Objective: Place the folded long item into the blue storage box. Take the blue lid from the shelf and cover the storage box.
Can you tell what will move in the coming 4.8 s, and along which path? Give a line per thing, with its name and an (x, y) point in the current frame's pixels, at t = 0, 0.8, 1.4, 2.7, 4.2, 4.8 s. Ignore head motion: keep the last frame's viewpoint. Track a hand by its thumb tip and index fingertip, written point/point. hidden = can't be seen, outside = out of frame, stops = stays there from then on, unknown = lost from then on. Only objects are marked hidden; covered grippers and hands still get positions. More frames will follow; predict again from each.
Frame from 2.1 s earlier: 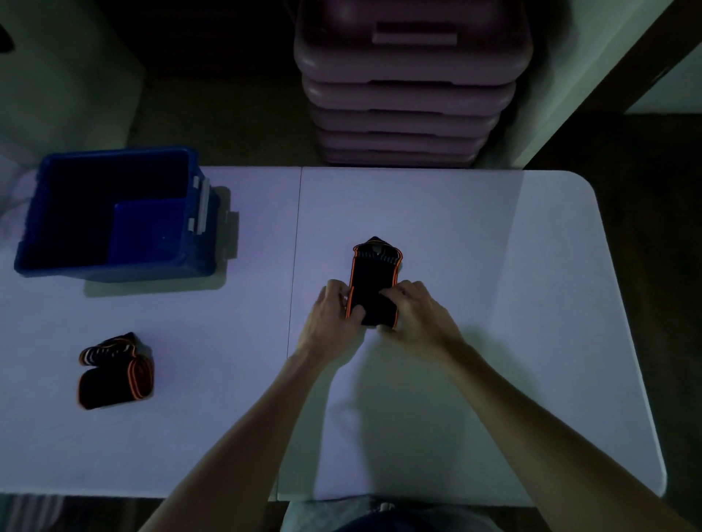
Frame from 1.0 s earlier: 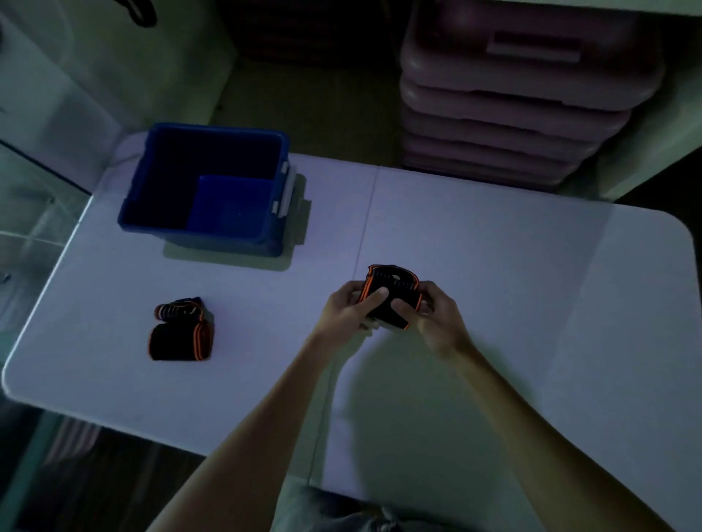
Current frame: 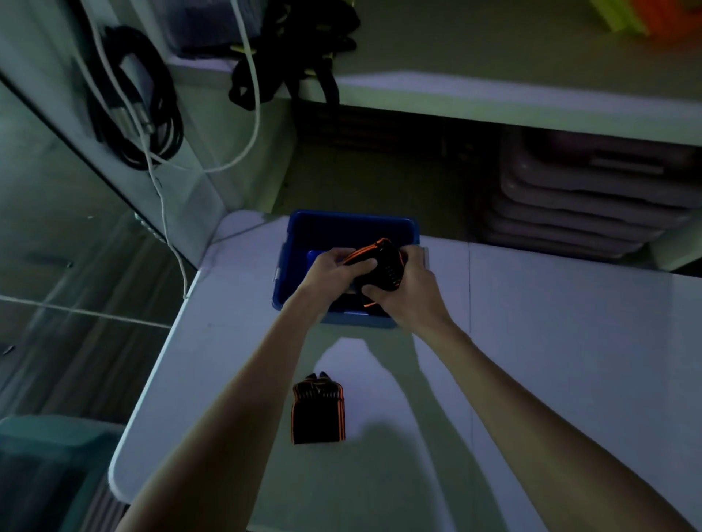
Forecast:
black wrap with orange trim: (375, 270) (381, 295) (381, 298) (381, 298) (381, 298) hidden
black wrap with orange trim: (318, 411) (318, 411) (318, 411) (337, 276) (354, 299) hidden
left hand: (376, 262)/(361, 256) (386, 294)/(370, 278) (325, 286)/(321, 273) (331, 261)/(319, 264) (414, 208)/(404, 210) unknown
right hand: (364, 284)/(393, 255) (414, 285)/(406, 269) (365, 371)/(356, 356) (342, 288)/(348, 278) (461, 222)/(453, 222) unknown

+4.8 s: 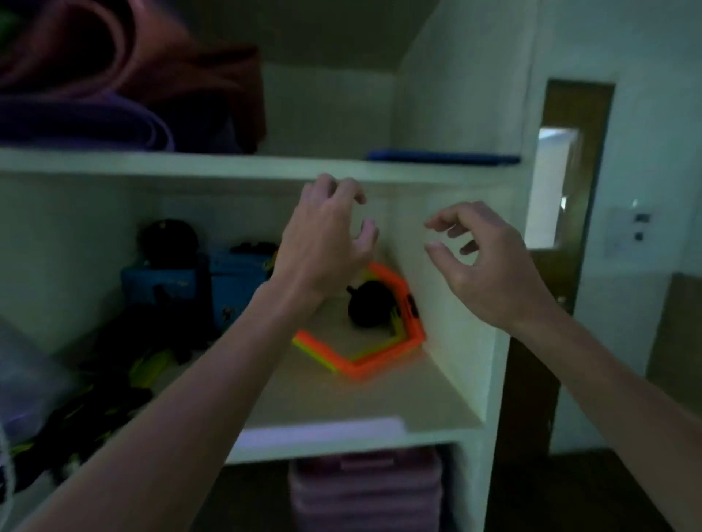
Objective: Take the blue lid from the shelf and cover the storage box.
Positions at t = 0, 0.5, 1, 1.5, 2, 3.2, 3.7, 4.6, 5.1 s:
blue lid with black handle: (443, 158) (440, 156) (449, 152) (383, 221) outside outside outside outside outside
left hand: (372, 222)/(360, 202) (363, 185)/(343, 164) (340, 163)/(338, 149) (266, 222)/(275, 228) outside outside outside outside outside
right hand: (426, 246)/(427, 228) (470, 169)/(465, 152) (493, 179)/(479, 168) (441, 269)/(426, 240) outside outside outside outside outside

